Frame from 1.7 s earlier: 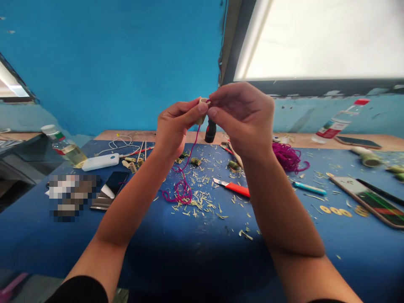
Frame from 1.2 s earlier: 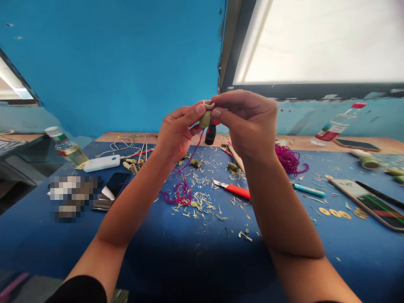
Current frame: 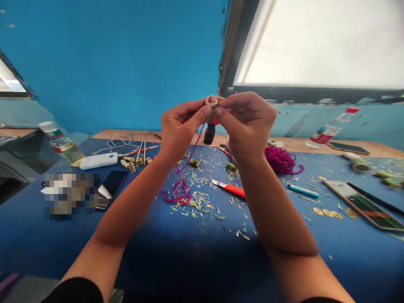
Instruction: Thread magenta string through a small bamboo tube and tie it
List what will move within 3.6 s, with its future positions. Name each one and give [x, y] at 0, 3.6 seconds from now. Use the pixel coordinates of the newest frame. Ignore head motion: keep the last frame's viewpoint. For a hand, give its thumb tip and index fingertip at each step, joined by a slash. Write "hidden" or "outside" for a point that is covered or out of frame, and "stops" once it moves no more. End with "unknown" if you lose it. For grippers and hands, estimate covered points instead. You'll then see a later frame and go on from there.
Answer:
small bamboo tube: [211, 108] [243, 145]
length of magenta string: [180, 190] [258, 198]
left hand: [214, 104]/[212, 102] [247, 136]/[251, 131]
right hand: [212, 107]/[218, 107] [395, 2]/[305, 40]

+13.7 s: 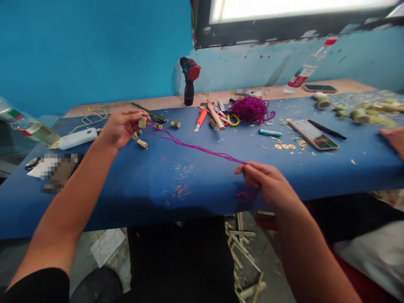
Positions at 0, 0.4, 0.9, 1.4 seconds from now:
small bamboo tube: [143, 122] [171, 150] [174, 152] [174, 152]
left hand: [146, 112]/[146, 112] [174, 145]/[172, 142] [75, 160]/[69, 174] [109, 156]/[95, 147]
right hand: [241, 165]/[235, 173] [216, 118]/[216, 120] [220, 161]/[226, 172] [214, 163]/[218, 167]

